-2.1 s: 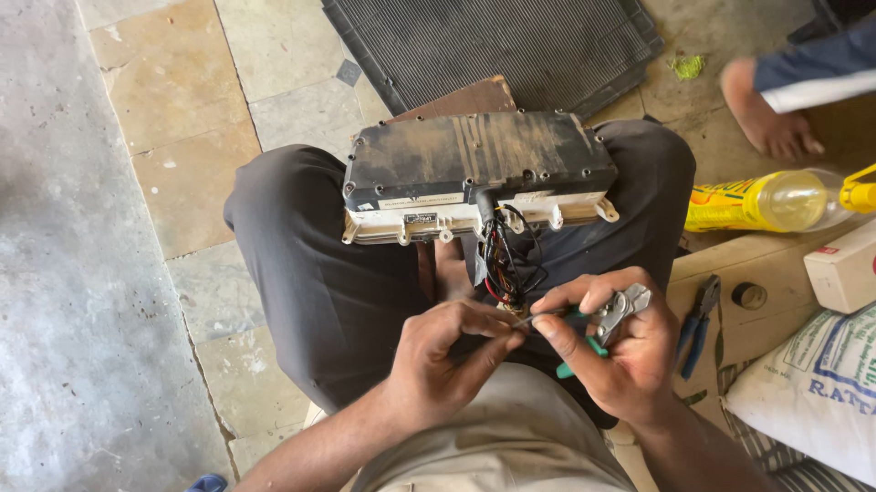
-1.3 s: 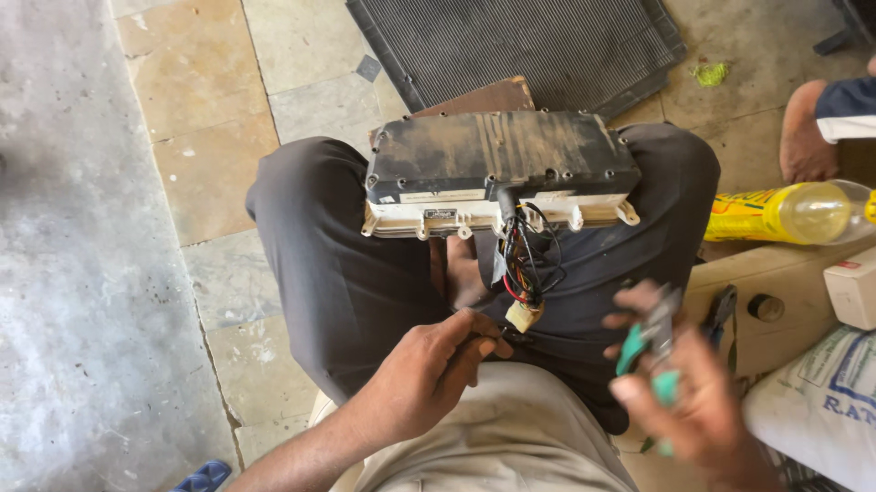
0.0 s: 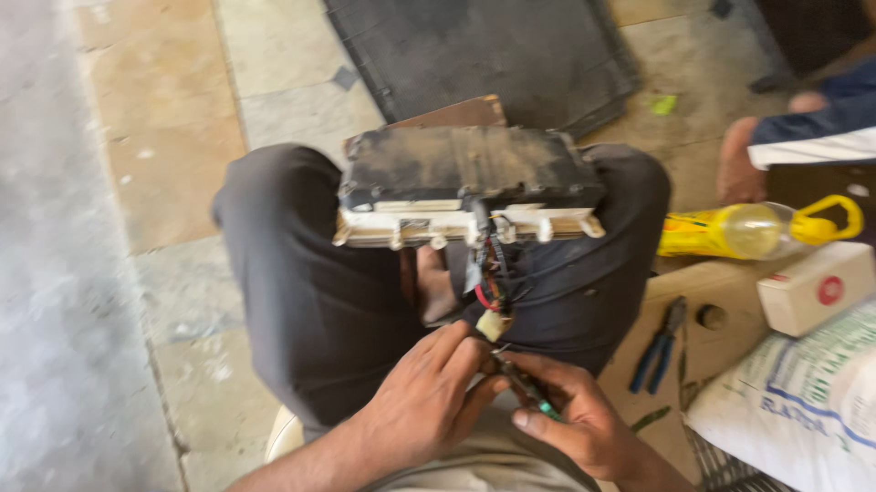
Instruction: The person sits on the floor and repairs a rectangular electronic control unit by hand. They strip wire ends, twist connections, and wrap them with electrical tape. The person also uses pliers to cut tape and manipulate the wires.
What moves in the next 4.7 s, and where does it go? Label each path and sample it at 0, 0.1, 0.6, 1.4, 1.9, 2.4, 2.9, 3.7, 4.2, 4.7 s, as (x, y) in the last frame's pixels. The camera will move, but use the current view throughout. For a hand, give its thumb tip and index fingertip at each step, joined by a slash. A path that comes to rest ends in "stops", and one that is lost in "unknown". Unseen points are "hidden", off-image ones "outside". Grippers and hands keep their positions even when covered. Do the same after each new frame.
green-handled wire stripper: (524, 384) (525, 383) (515, 387) (704, 326) hidden hidden hidden (671, 394) stops
multicolored wire harness with white connector: (493, 279) (497, 274) (502, 285) (503, 271) (508, 257) (566, 243) (557, 254) (520, 271) stops
left hand: (501, 385)/(487, 365) (505, 385)/(486, 363) (495, 387)/(463, 380) (465, 341)/(471, 329) (472, 330)/(474, 317) (484, 331)/(483, 321) (519, 343)/(518, 333) (521, 338)/(524, 330) (521, 335)/(525, 328) (524, 331)/(531, 327)
right hand: (524, 415)/(508, 359) (527, 422)/(507, 364) (519, 426)/(498, 375) (667, 336)/(709, 307) (568, 269)/(560, 242) (583, 280)/(569, 261) (574, 286)/(566, 268) (544, 334)/(545, 322) (540, 339)/(543, 334) (561, 332)/(587, 304)

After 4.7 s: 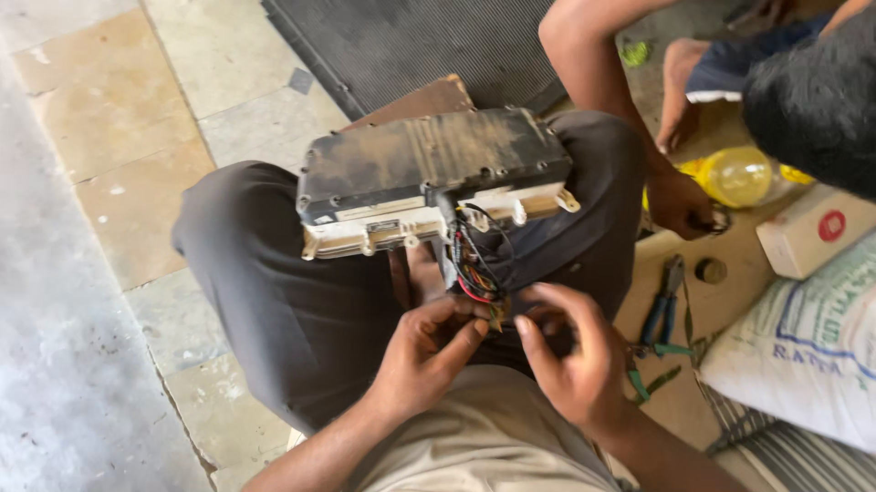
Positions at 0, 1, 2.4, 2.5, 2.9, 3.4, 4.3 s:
multicolored wire harness with white connector: (475, 268) (476, 264) (471, 267) (471, 266) (475, 264) (479, 265) (522, 241)
right hand: (521, 323)/(542, 292) (514, 328)/(516, 313) (503, 328)/(504, 310) (503, 327)/(504, 312) (503, 327)/(501, 319) (510, 319)/(507, 320) (547, 272)/(546, 260)

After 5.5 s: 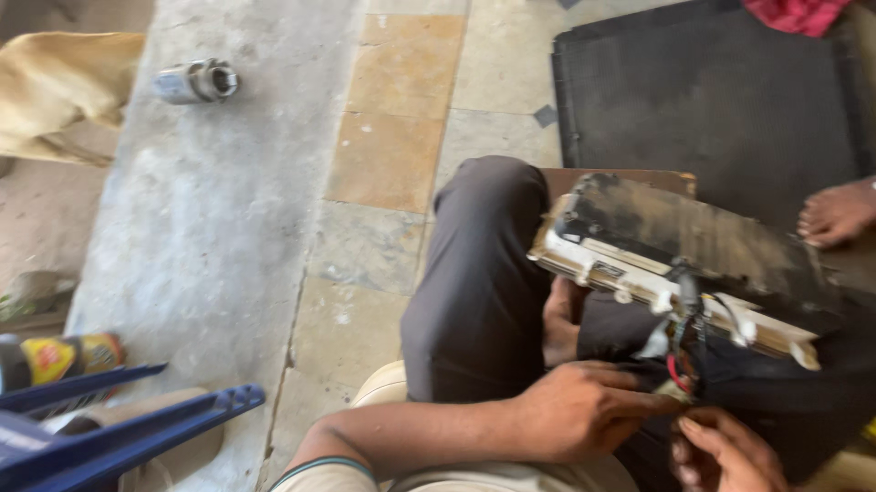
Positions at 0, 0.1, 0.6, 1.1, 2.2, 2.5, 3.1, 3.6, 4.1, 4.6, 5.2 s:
multicolored wire harness with white connector: (684, 350) (672, 345) (669, 337) (685, 344) (662, 319) (662, 322) (660, 318) (668, 339) (659, 343) stops
left hand: (633, 430)/(664, 406) (627, 417)/(653, 397) (623, 402)/(647, 387) (654, 397)/(674, 386) (670, 349)/(661, 339) (668, 343)/(657, 340) (668, 342)/(656, 333) (617, 402)/(627, 391) (628, 413)/(625, 398) (633, 413)/(655, 396) (619, 401)/(628, 378)
right hand: (682, 415)/(673, 413) (676, 414)/(664, 408) (641, 399)/(668, 385) (744, 375)/(757, 339) (692, 334)/(683, 327) (684, 336)/(676, 331) (680, 336)/(668, 330) (648, 413)/(687, 402) (648, 409)/(661, 403) (654, 407)/(636, 416) (640, 405)/(654, 393)

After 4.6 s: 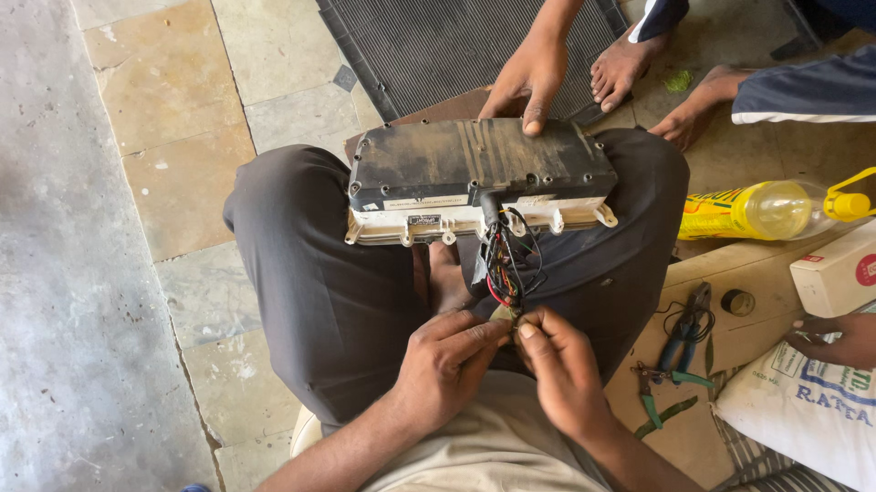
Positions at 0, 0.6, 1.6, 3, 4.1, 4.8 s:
roll of black electrical tape: (738, 302) (738, 302) (738, 302) (767, 290) (349, 278) (347, 136)
left hand: (500, 345)/(509, 322) (484, 340)/(487, 315) (500, 340)/(499, 317) (453, 333)/(465, 326) (395, 249)/(412, 223) (392, 143)/(390, 130)
right hand: (524, 326)/(515, 340) (504, 335)/(507, 320) (529, 340)/(558, 314) (741, 286)/(749, 282) (437, 286)/(432, 261) (429, 179)/(418, 151)

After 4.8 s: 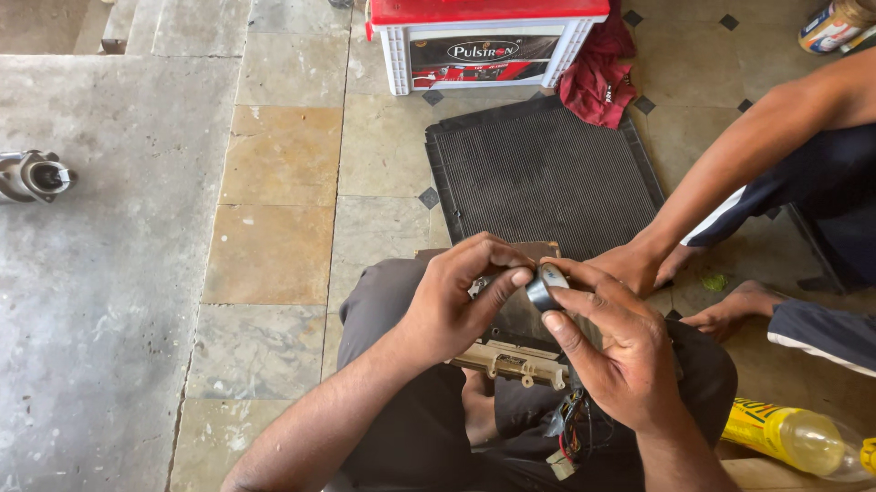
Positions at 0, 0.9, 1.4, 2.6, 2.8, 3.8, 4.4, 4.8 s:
roll of black electrical tape: (547, 287) (537, 261) (544, 267) (544, 408) (551, 443) (523, 484) (515, 473) (511, 463)
left hand: (525, 278)/(526, 266) (511, 267)/(522, 251) (521, 276)/(525, 256) (493, 400)/(491, 373) (510, 420)/(486, 395) (491, 453)/(490, 432) (488, 436)/(500, 416) (479, 449)/(499, 406)
right hand: (548, 317)/(544, 290) (540, 293)/(539, 264) (546, 295)/(543, 267) (548, 425)/(539, 401) (545, 441)/(541, 412) (525, 476)/(521, 443) (521, 469)/(517, 436) (514, 467)/(509, 433)

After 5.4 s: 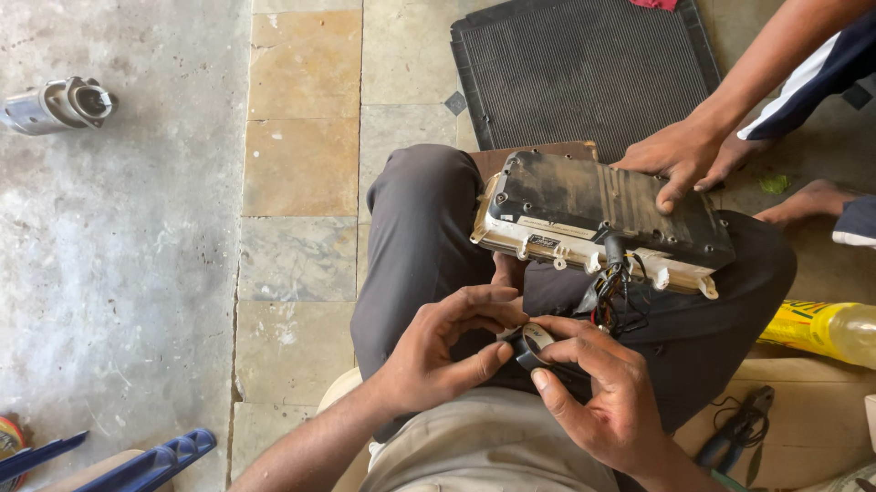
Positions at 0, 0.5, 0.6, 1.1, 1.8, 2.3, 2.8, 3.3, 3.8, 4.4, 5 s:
roll of black electrical tape: (534, 346) (579, 412) (584, 419) (549, 383) (599, 342) (598, 341) (599, 356) (568, 360) (579, 361) (590, 371) (592, 373)
multicolored wire harness with white connector: (612, 299) (612, 299) (612, 299) (628, 300) (612, 296) (609, 296) (605, 296) (593, 298) (594, 301) (601, 302) (602, 303)
left hand: (506, 350)/(516, 290) (543, 388)/(519, 368) (550, 392)/(527, 375) (580, 354)/(587, 327) (584, 337)/(572, 307) (584, 340)/(584, 329) (567, 355)/(583, 331) (562, 337)/(558, 345) (561, 334)/(560, 354) (571, 360)/(548, 365) (572, 343)/(554, 337)
right hand: (538, 374)/(539, 358) (558, 414)/(569, 388) (567, 423)/(572, 405) (539, 392)/(530, 381) (590, 337)/(596, 323) (587, 344)/(591, 326) (633, 353)/(601, 335) (577, 371)/(584, 345) (571, 363)/(594, 345) (563, 363)/(586, 346) (579, 362)/(591, 350)

